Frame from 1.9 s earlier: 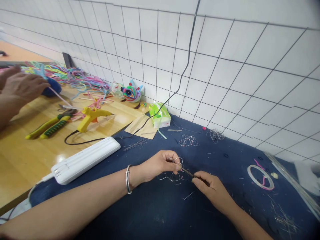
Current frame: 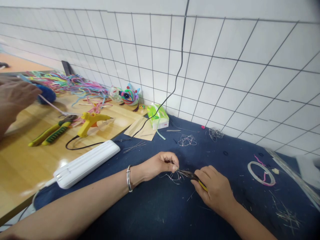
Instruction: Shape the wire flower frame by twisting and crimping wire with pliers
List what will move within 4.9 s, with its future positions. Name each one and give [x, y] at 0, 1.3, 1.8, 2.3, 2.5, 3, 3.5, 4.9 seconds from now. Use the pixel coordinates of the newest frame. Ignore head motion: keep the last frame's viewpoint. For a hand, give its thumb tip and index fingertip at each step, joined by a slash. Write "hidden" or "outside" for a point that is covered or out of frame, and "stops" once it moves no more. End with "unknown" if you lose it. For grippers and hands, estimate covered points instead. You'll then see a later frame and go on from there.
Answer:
silver wire flower frame: [174, 175] [174, 177] [177, 189] [179, 184] [179, 183] [177, 187] [176, 187] [179, 189]
yellow-handled needle-nose pliers: [195, 178] [201, 169] [205, 168] stops
left hand: [178, 170]/[177, 169] [180, 170]/[179, 167] [183, 182]/[181, 177] [185, 175]/[182, 171] [185, 175]/[183, 170] [182, 175]/[182, 177] [181, 174]/[180, 177] [184, 170]/[182, 176]
right hand: [196, 180]/[195, 176] [200, 172]/[201, 163] [186, 177]/[185, 178] [188, 170]/[189, 176] [190, 170]/[190, 176] [187, 178]/[188, 182] [188, 177]/[188, 182] [191, 175]/[189, 178]

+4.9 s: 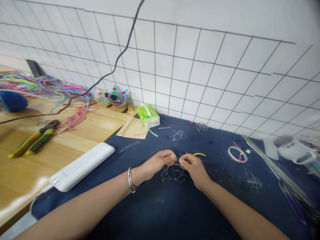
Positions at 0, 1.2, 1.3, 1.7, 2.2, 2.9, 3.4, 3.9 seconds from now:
short straight wire piece: [185, 179] [185, 179] [185, 179] [185, 179] [185, 179] [183, 178] [189, 163] [185, 166]
left hand: [176, 157]/[175, 162] [179, 165]/[176, 163] [178, 163]/[176, 163] [175, 159]/[173, 160] [175, 161]/[172, 161] [175, 159]/[173, 158] [176, 161]/[175, 153] [179, 164]/[179, 160]
right hand: [182, 160]/[181, 164] [183, 162]/[181, 164] [184, 161]/[181, 164] [184, 163]/[181, 164] [192, 159]/[189, 160] [190, 173]/[189, 177] [197, 165]/[191, 164] [189, 166]/[187, 171]

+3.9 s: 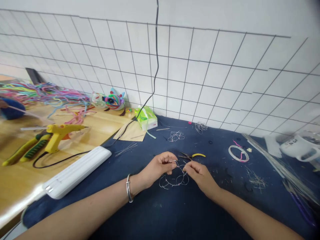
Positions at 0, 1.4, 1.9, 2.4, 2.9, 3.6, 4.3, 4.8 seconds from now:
silver wire flower frame: [174, 177] [179, 182] [178, 182] [178, 182] [178, 185] [176, 185] [174, 183] [173, 185]
short straight wire piece: [183, 167] [184, 167] [183, 167] [182, 168] [182, 170] [180, 168] [175, 169] [175, 170]
left hand: [176, 165]/[176, 161] [180, 173]/[180, 168] [178, 172]/[178, 171] [177, 168]/[177, 170] [178, 171]/[175, 170] [176, 172]/[176, 173] [177, 173]/[176, 169] [177, 175]/[175, 171]
right hand: [187, 167]/[185, 173] [188, 166]/[188, 175] [188, 167]/[188, 175] [188, 168]/[189, 176] [187, 168]/[188, 176] [188, 166]/[185, 170] [181, 166]/[178, 171] [181, 167]/[177, 171]

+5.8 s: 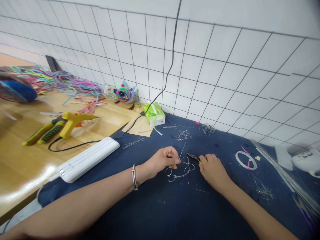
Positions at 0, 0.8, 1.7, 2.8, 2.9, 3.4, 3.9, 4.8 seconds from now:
yellow-handled needle-nose pliers: [198, 160] [190, 168] [189, 167] [191, 167] [191, 167] [195, 169] [198, 169] [202, 172]
right hand: [202, 164]/[201, 160] [201, 171]/[193, 167] [200, 172]/[192, 169] [199, 170]/[194, 168] [200, 170]/[195, 167] [199, 171]/[196, 169] [199, 171]/[196, 170] [198, 177]/[197, 178]

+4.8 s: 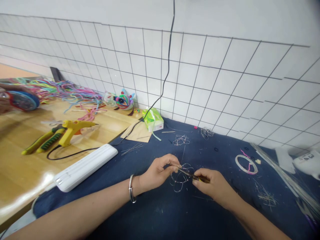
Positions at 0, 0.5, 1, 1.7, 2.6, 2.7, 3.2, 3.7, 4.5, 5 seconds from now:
silver wire flower frame: [181, 177] [181, 179] [178, 183] [176, 186] [176, 181] [176, 181] [171, 179] [175, 177] [182, 168] [181, 162]
yellow-handled needle-nose pliers: [196, 177] [196, 179] [195, 181] [197, 184] [192, 151] [191, 151] [186, 148] [194, 157] [194, 164] [194, 164]
short straight wire piece: [183, 155] [186, 157] [186, 159] [189, 166] [180, 163] [180, 162] [178, 159] [179, 151] [187, 143] [187, 145]
left hand: [177, 167]/[179, 168] [178, 170]/[181, 169] [177, 174]/[181, 173] [177, 176]/[178, 176] [176, 173]/[178, 171] [176, 171]/[178, 171] [177, 163]/[177, 170] [174, 163]/[179, 164] [183, 155]/[187, 156] [181, 154]/[186, 155]
right hand: [195, 182]/[194, 184] [195, 183]/[196, 187] [195, 187]/[196, 190] [200, 191]/[199, 190] [184, 153]/[186, 154] [183, 152]/[186, 153] [179, 152]/[181, 154] [189, 162]/[188, 160] [193, 171]/[193, 171] [193, 170]/[191, 168]

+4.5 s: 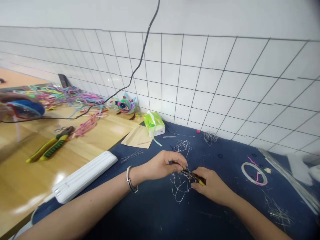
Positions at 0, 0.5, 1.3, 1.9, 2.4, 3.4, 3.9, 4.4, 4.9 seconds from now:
silver wire flower frame: [181, 184] [181, 175] [178, 177] [179, 180] [178, 180] [179, 180] [178, 181] [178, 182] [176, 183]
left hand: [182, 168]/[187, 169] [181, 166]/[186, 167] [182, 169]/[186, 172] [183, 170]/[187, 172] [182, 170]/[186, 172] [182, 170]/[185, 173] [182, 170]/[186, 174] [183, 171]/[187, 175] [181, 172]/[185, 178]
right hand: [194, 184]/[194, 184] [194, 183]/[192, 180] [200, 180]/[196, 177] [197, 185]/[193, 182] [198, 184]/[194, 184] [199, 183]/[197, 183] stops

